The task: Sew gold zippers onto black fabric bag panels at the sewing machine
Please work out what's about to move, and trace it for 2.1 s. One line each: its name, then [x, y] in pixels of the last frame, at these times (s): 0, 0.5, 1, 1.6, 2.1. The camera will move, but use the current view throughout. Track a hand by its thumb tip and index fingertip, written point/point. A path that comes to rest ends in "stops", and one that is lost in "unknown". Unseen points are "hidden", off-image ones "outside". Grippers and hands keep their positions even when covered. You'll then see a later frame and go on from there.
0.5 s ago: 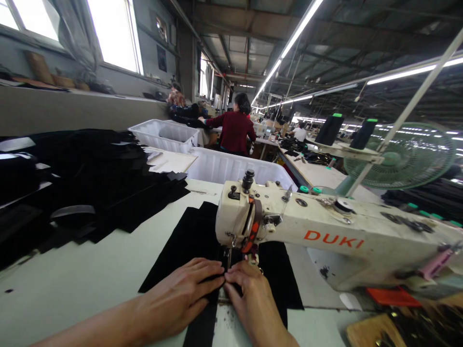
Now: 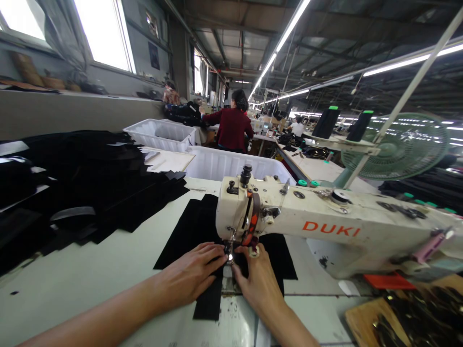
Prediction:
white tape strip: hidden [243, 305] [268, 343] [263, 337] hidden
right hand: [238, 265]/[235, 251] [238, 246]/[237, 245] [240, 266]/[234, 262] [233, 260]/[228, 258] [237, 263]/[230, 257]

